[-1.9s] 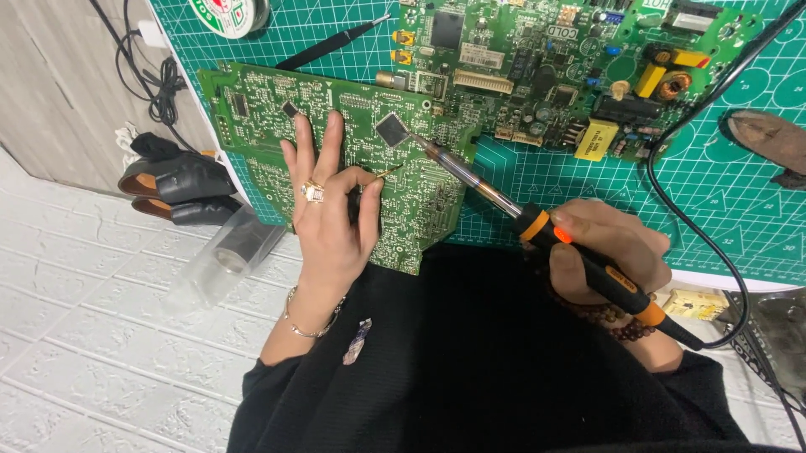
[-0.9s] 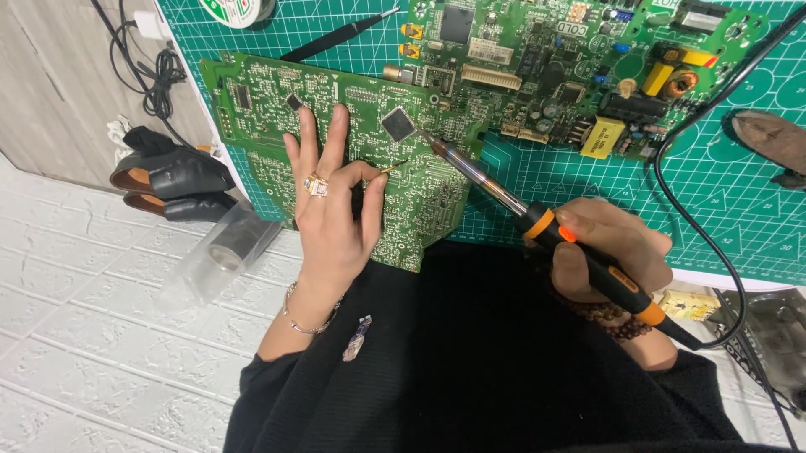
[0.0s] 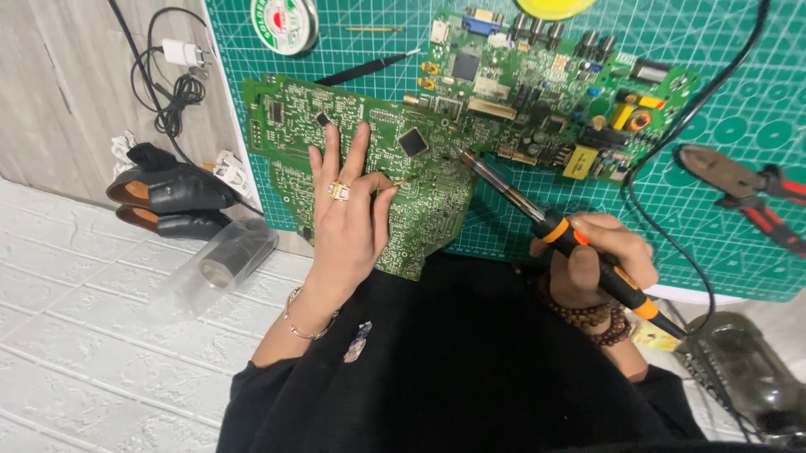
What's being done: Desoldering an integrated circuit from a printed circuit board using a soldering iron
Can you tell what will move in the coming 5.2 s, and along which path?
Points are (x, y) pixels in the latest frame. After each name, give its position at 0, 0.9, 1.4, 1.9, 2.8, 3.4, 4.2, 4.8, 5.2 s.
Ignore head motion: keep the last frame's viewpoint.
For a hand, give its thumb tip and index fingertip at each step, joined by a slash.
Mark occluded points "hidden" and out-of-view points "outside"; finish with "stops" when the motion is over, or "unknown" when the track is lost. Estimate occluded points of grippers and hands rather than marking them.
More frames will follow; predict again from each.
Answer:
black and orange soldering iron: (573, 243) (680, 208) (725, 231) outside outside (659, 189) (604, 183) (603, 181) (600, 177)
large flat green circuit board: (371, 170) (372, 152) (374, 172) stops
thin flux applicator stick: (403, 184) (350, 186) outside outside (537, 15) (372, 165) (379, 168) stops
left hand: (397, 184)/(388, 189) (348, 188)/(332, 180) outside outside outside (355, 151)/(348, 154) (347, 140)/(361, 142) stops
right hand: (585, 246)/(579, 231) (739, 224)/(708, 215) (790, 256)/(769, 247) outside outside (717, 183)/(683, 177) (633, 176)/(627, 170) (633, 174)/(624, 167) (631, 169)/(621, 162)

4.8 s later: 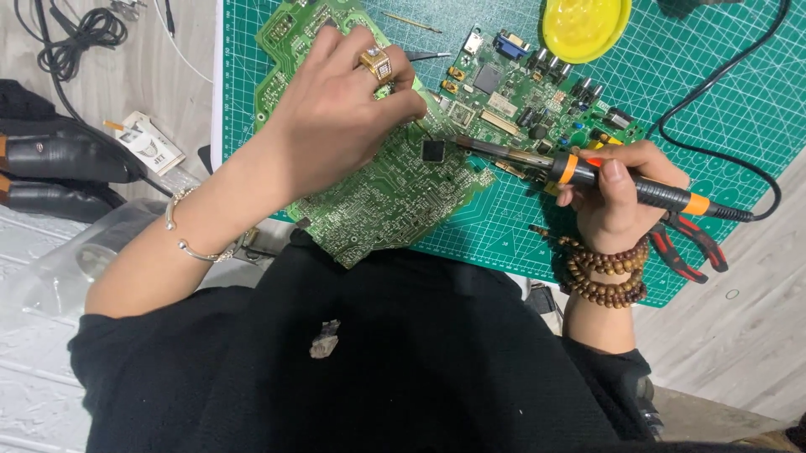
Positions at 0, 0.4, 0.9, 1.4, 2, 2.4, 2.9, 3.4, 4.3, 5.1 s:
black and orange soldering iron: (584, 172) (581, 170) (580, 171) (584, 167) (579, 163) (591, 168) (712, 174) (710, 176) (587, 174) (566, 163)
large flat green circuit board: (375, 157) (375, 157) (375, 157) (375, 157) (375, 157) (375, 157) (375, 157) (375, 157) (357, 109) (356, 116)
thin flux applicator stick: (423, 128) (424, 127) (423, 128) (422, 127) (425, 127) (432, 125) (563, 2) outside outside hidden
left hand: (394, 99)/(411, 102) (392, 100)/(410, 103) (395, 100)/(407, 101) (394, 100)/(408, 104) (395, 102)/(406, 106) (406, 98)/(414, 103) outside (520, 14)/outside (419, 238)/(371, 120) (422, 233)/(373, 113)
right hand: (613, 164)/(596, 166) (611, 161)/(593, 162) (609, 161)/(592, 164) (611, 156)/(594, 161) (606, 151)/(592, 157) (623, 153)/(605, 163) (763, 176)/(741, 184) (764, 168)/(739, 181) (619, 171)/(602, 164) (592, 157)/(578, 158)

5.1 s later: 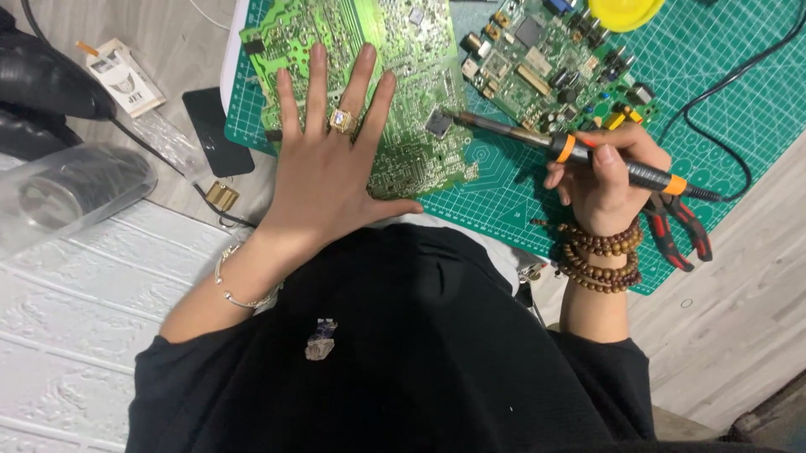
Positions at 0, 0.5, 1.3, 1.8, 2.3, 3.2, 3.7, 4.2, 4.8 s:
black and orange soldering iron: (577, 151) (571, 145) (587, 167) (584, 171) (569, 167) (576, 168) (585, 174) (585, 173) (572, 169)
left hand: (422, 210)/(391, 72) (420, 199)/(395, 75) (404, 209)/(388, 82) (403, 207)/(394, 88) (397, 210)/(398, 93) stops
right hand: (605, 145)/(588, 147) (597, 138)/(582, 146) (619, 157)/(598, 161) (616, 167)/(595, 167) (597, 160)/(578, 162) (595, 160)/(584, 164) (606, 164)/(593, 166) (609, 166)/(594, 166) (593, 161)/(578, 161)

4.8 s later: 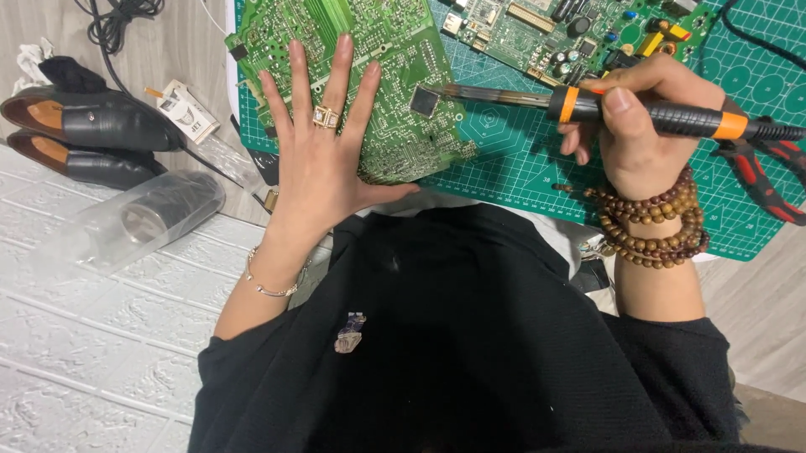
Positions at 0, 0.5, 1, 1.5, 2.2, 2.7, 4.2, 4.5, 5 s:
black and orange soldering iron: (589, 107) (597, 108) (593, 112) (605, 118) (606, 120) (605, 121) (592, 117) (588, 117) (583, 116)
left hand: (410, 185)/(381, 63) (411, 184)/(380, 62) (414, 183)/(380, 63) (414, 184)/(380, 63) (412, 184)/(379, 63) (412, 184)/(380, 63) (416, 185)/(365, 56) stops
right hand: (611, 91)/(599, 96) (619, 92)/(610, 99) (612, 100)/(604, 101) (625, 103)/(616, 106) (628, 107)/(622, 111) (628, 107)/(621, 111) (615, 102)/(607, 109) (611, 110)/(605, 113) (603, 107)/(595, 107)

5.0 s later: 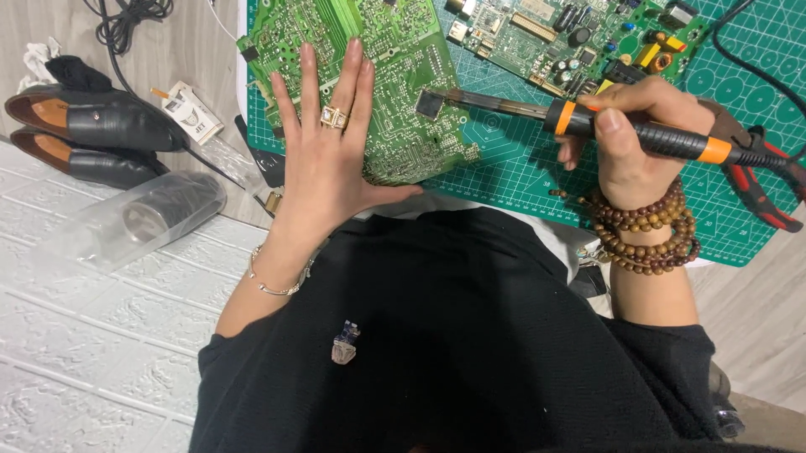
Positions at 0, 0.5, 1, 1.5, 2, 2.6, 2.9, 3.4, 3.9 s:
black and orange soldering iron: (583, 121) (590, 120) (587, 118) (586, 117) (585, 116) (595, 122) stops
large flat green circuit board: (356, 60) (355, 61) (356, 62) (356, 60) (358, 60) (354, 56) (345, 42) stops
right hand: (603, 112)/(595, 113) (615, 109)/(608, 113) (611, 108)/(600, 110) (611, 106)/(602, 109) (605, 102)/(597, 107) (624, 108)/(615, 114) (624, 108)/(614, 115) (624, 103)/(612, 109) (626, 100)/(612, 108)

